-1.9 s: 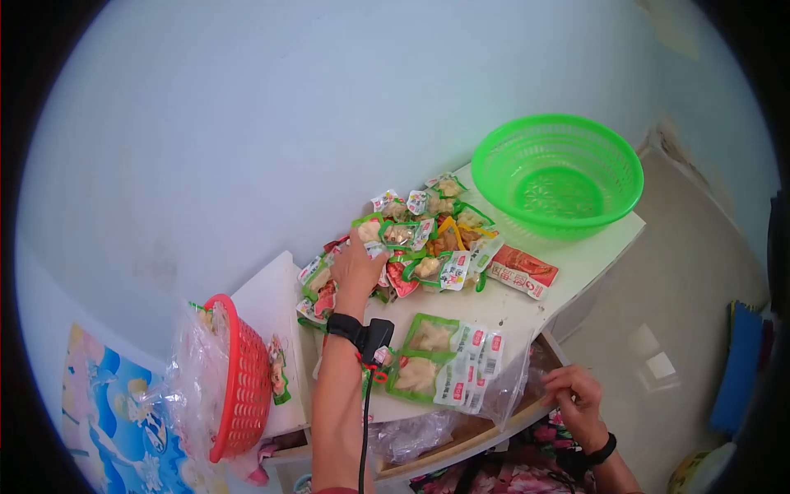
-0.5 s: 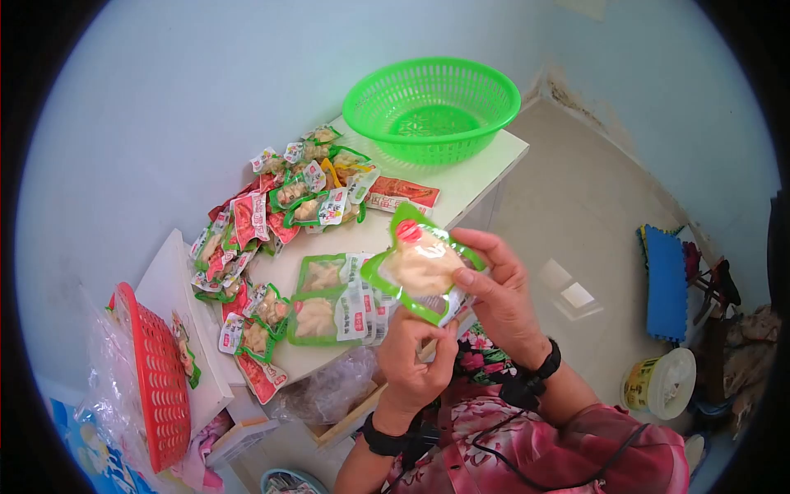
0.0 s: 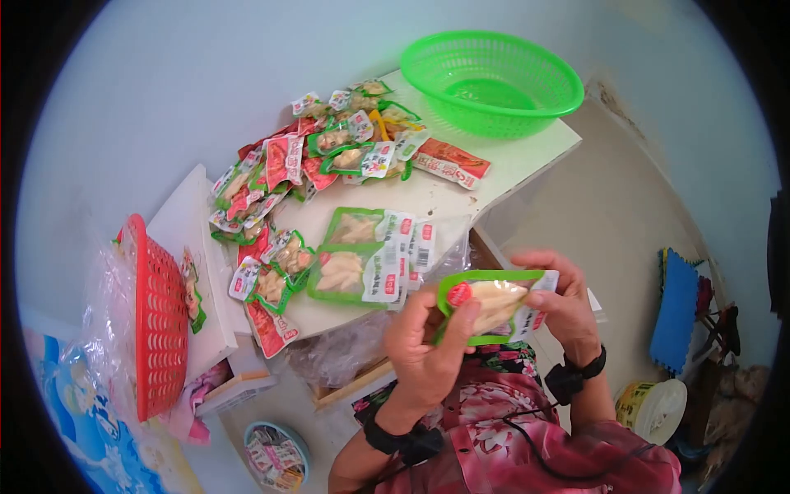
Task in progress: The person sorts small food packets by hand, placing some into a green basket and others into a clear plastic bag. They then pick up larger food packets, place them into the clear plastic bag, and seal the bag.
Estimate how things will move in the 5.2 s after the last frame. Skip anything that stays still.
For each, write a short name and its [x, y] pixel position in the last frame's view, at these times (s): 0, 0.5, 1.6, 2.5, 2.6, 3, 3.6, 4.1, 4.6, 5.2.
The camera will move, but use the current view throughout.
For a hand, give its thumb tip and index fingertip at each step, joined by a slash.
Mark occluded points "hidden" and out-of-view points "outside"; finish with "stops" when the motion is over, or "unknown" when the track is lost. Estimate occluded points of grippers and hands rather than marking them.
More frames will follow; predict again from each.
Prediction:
large green chicken-feet packet: [494, 306] [519, 273] [398, 241] [360, 230] [357, 230] [353, 228] [342, 226] hidden hidden hidden
clear zip bag of large green packets: [383, 257] [383, 257] [378, 255] [377, 252] [374, 252] [385, 249] [371, 236] [316, 214] [353, 195] [341, 195]
left hand: [470, 307]/[458, 291] [465, 296]/[438, 264] [455, 286]/[454, 280] [361, 280]/[310, 230] [362, 278]/[315, 230] [363, 281]/[340, 243] [379, 284]/[343, 249] [341, 280]/[261, 246] [362, 238]/[342, 220] [356, 255]/[328, 221]
right hand: [527, 299]/[518, 263] [545, 264]/[542, 256] [421, 231]/[419, 211] [399, 230]/[406, 224] [395, 230]/[401, 225] [470, 226]/[466, 217] [419, 229]/[422, 232] [331, 158]/[324, 156] [391, 167]/[382, 125] [377, 224]/[383, 174]

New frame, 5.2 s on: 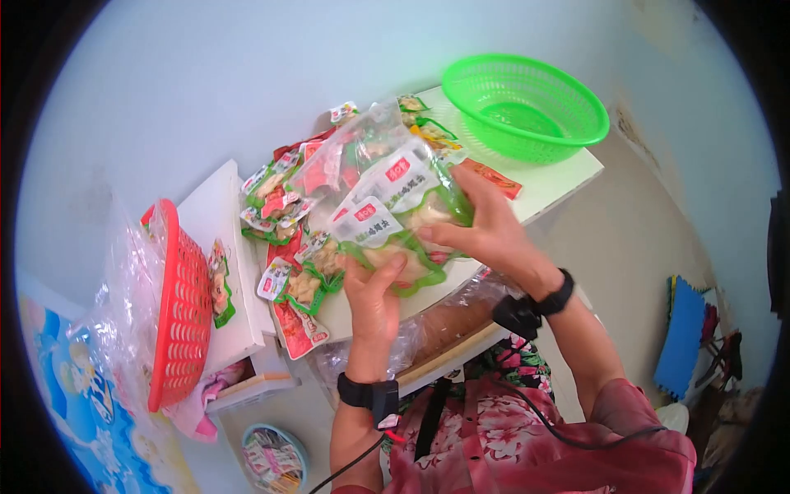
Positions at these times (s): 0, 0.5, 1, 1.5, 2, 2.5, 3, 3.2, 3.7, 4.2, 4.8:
clear zip bag of large green packets: [389, 204] [392, 210] [392, 224] [401, 220] [408, 214] [413, 208] [416, 211] [434, 218] [417, 213] [402, 221] [418, 214]
left hand: [402, 262]/[372, 228] [420, 272]/[391, 231] [404, 266]/[386, 236] [406, 261]/[385, 228] [363, 203]/[362, 187] [339, 183]/[345, 175] [355, 165]/[347, 151] [433, 146]/[424, 124] [345, 187]/[336, 189] [343, 191]/[335, 186] [368, 201]/[385, 190]
right hand: [430, 233]/[435, 187] [430, 237]/[438, 187] [434, 250]/[421, 201] [441, 243]/[423, 192] [449, 167]/[434, 163] [464, 135]/[452, 141] [461, 135]/[455, 138] [453, 137]/[448, 139] [468, 145]/[462, 149] [487, 130]/[480, 136] [464, 169]/[453, 166]

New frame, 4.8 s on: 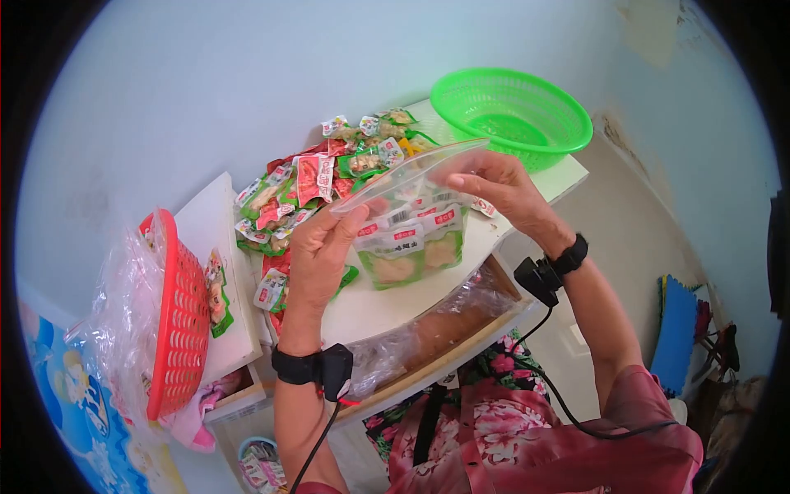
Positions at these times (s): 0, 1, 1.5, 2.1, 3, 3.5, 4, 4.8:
clear zip bag of large green packets: [410, 222] [411, 235] [400, 261] [463, 101] [550, 133] stops
clear zip bag with red seal line: hidden hidden hidden hidden hidden hidden [377, 354] [434, 326]
left hand: [363, 210]/[378, 200] [361, 228]/[343, 188] [366, 244]/[378, 234] [374, 279]/[356, 253] [379, 293]/[374, 256] [350, 298]/[346, 276] [370, 373]/[364, 366] [412, 371]/[411, 366]
right hand: [452, 178]/[442, 177] [454, 200]/[467, 208] [433, 257]/[433, 232] [493, 84]/[488, 96] [565, 129]/[568, 123] [529, 165]/[525, 152] [457, 339]/[451, 334] [464, 286]/[439, 274]

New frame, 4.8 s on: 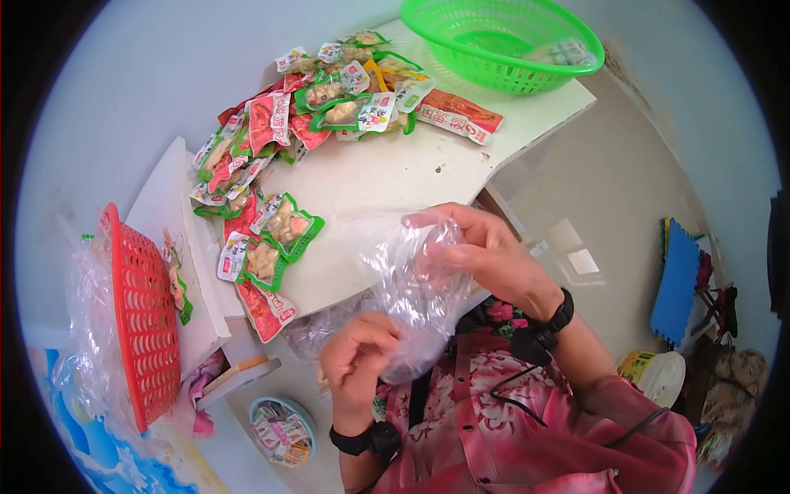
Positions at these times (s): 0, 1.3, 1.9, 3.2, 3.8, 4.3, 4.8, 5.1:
clear zip bag with red seal line: [413, 290] [411, 253] [387, 282] [356, 202] [347, 199] [349, 206] [318, 248] [323, 266]
left hand: [390, 349]/[388, 343] [331, 305]/[334, 300] [316, 315]/[330, 295] [400, 223]/[392, 204] [420, 218]/[402, 217] [391, 221]/[389, 227] [406, 217]/[395, 201] [419, 232]/[402, 202]
right hand: [447, 243]/[416, 224] [495, 194]/[487, 193] [452, 240]/[445, 224] [431, 161]/[410, 177] [410, 192]/[401, 207] [414, 197]/[415, 195] [293, 250]/[275, 234] [244, 253]/[228, 254]

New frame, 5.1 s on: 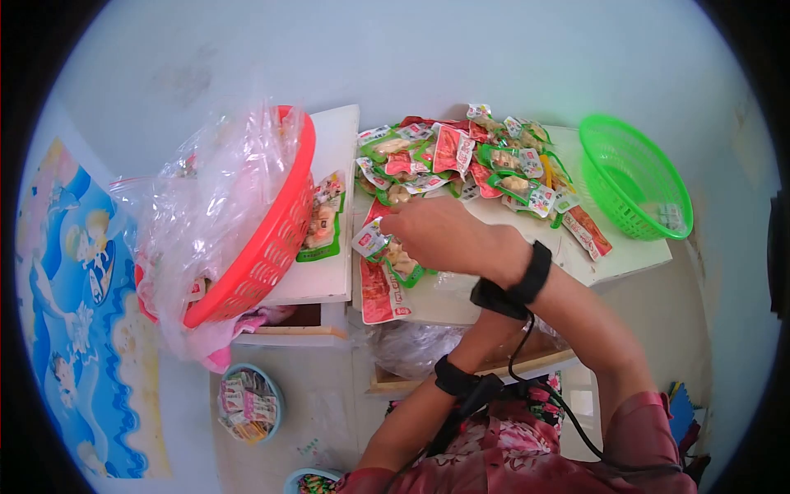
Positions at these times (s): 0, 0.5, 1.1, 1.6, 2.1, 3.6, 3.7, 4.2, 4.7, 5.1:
clear zip bag with red seal line: [447, 290] [447, 292] [509, 264] [543, 265] [525, 269] [518, 277] [520, 278] [527, 271] stops
small green snack packet: [393, 254] [409, 267] [598, 248] [588, 287] [518, 274] [544, 277] [544, 277] [550, 272] stops
small green snack packet: [451, 239] [451, 239] [451, 239] [451, 239] [451, 239] [459, 202] [439, 180] [590, 321] [619, 287] [587, 294]
left hand: [538, 301]/[537, 274] [535, 294]/[532, 275] [542, 288]/[538, 280] [566, 294]/[566, 287] [568, 297]/[573, 289] [456, 213]/[429, 186] [436, 202]/[406, 181] [581, 330]/[595, 296] [592, 303]/[581, 294] [575, 297]/[572, 298]
right hand: [413, 242]/[392, 232] [399, 247]/[378, 235] [630, 269]/[628, 257] [610, 284]/[603, 278] [557, 279]/[549, 257] [574, 291]/[572, 279] [576, 288]/[574, 277] [605, 329]/[600, 310] [639, 295]/[633, 290] [605, 296]/[598, 291]

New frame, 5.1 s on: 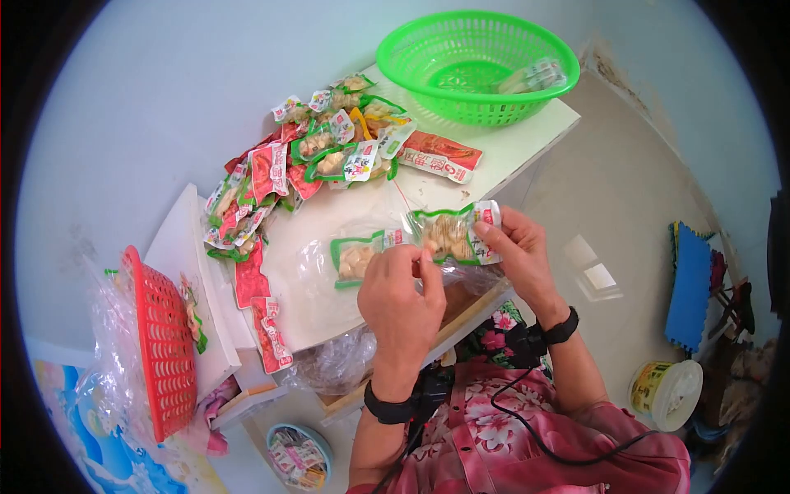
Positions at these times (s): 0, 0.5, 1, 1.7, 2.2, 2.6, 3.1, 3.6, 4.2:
clear zip bag with red seal line: [364, 257] [359, 262] [360, 261] [371, 252] [379, 254] [360, 257] [357, 261] [362, 275] [357, 283]
small green snack packet: [363, 257] [363, 257] [331, 270] [338, 257] [348, 252] [340, 241] [336, 245] [332, 259] [323, 271]
small green snack packet: [457, 233] [402, 256] [390, 237] [420, 244] [417, 267] [381, 270] [368, 278] [346, 302] [333, 315]
left hand: [425, 255]/[419, 259] [412, 270]/[401, 263] [336, 294]/[297, 265] [339, 286]/[315, 272] [346, 284]/[326, 265] [319, 280]/[290, 259] [410, 307]/[401, 286] [425, 315]/[422, 308] [421, 317]/[419, 315]
right hand: [479, 224]/[470, 221] [427, 249]/[417, 252] [422, 228]/[408, 226] [452, 226]/[440, 223] [445, 246]/[439, 242] [407, 245]/[418, 250] [401, 262]/[404, 260] [381, 290]/[386, 283] [376, 285]/[380, 284]

